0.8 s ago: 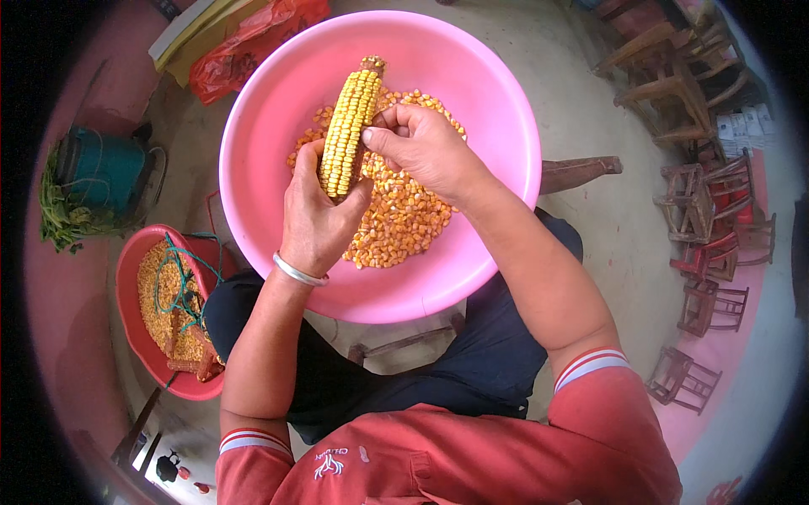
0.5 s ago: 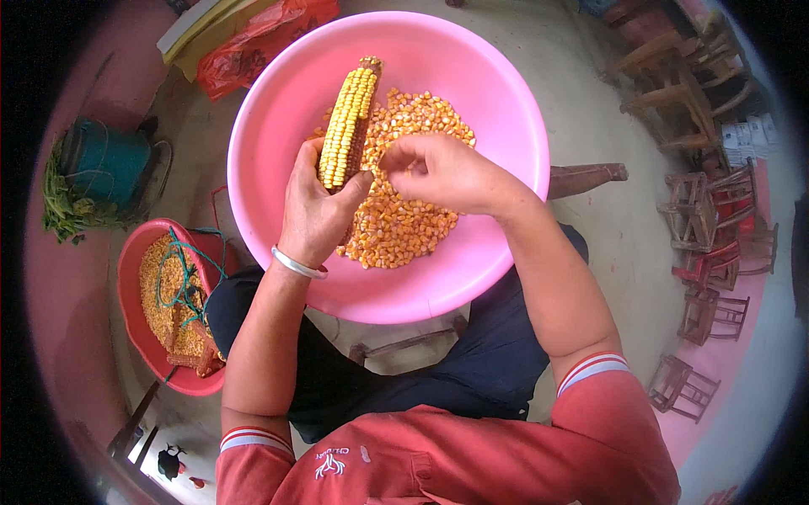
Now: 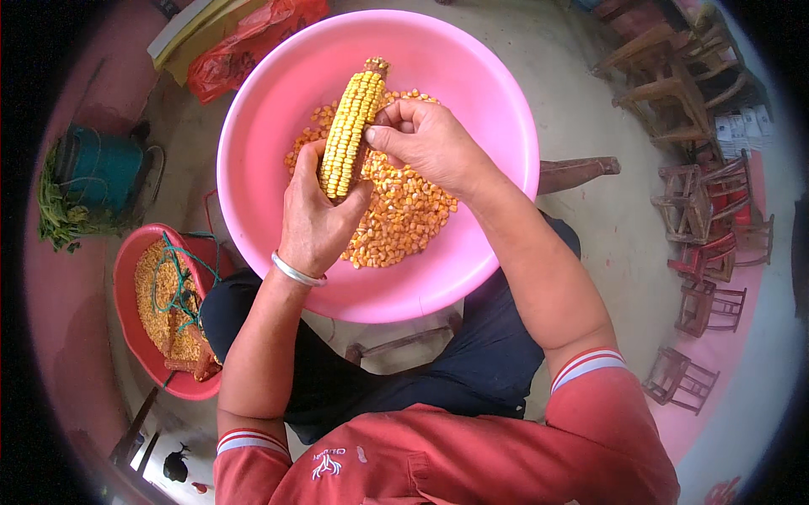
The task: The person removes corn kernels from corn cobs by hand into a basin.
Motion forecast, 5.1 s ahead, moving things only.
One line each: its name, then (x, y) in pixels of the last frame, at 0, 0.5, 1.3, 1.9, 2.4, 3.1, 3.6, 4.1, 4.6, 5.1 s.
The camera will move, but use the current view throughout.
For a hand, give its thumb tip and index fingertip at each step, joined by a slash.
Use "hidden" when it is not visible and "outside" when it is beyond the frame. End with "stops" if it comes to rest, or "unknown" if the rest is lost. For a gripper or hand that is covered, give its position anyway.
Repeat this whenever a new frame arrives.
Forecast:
left hand: (366, 183)/(339, 152) (366, 182)/(338, 153) (360, 178)/(336, 151) (362, 182)/(340, 156) (368, 185)/(344, 152) (371, 187)/(347, 154) (365, 185)/(345, 156) (370, 189)/(347, 153) (377, 194)/(358, 162) (370, 188)/(350, 158)
right hand: (367, 129)/(373, 137) (370, 115)/(380, 135) (370, 131)/(379, 145) (381, 152)/(384, 151) (376, 113)/(385, 132) (379, 107)/(388, 129) (391, 149)/(395, 145) (383, 105)/(390, 124) (387, 131)/(398, 129) (379, 133)/(391, 141)

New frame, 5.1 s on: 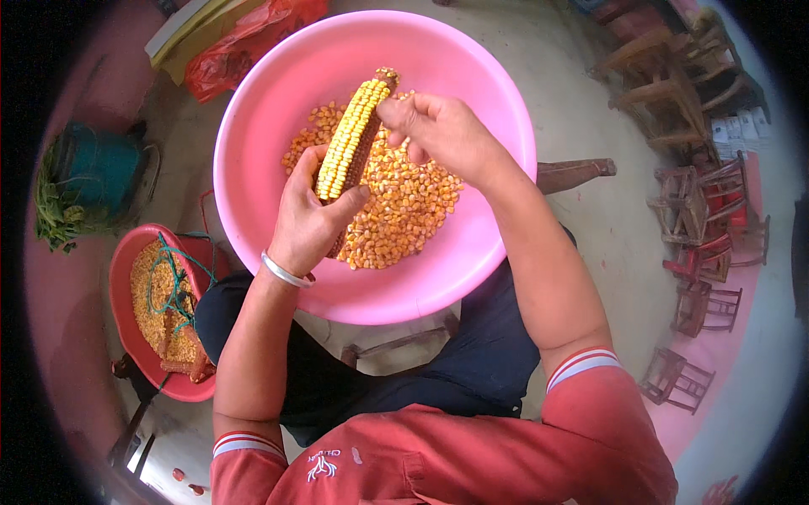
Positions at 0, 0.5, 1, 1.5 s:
right hand: (376, 134)/(389, 142) (384, 115)/(393, 121) (382, 157)/(386, 150) (391, 104)/(394, 119)

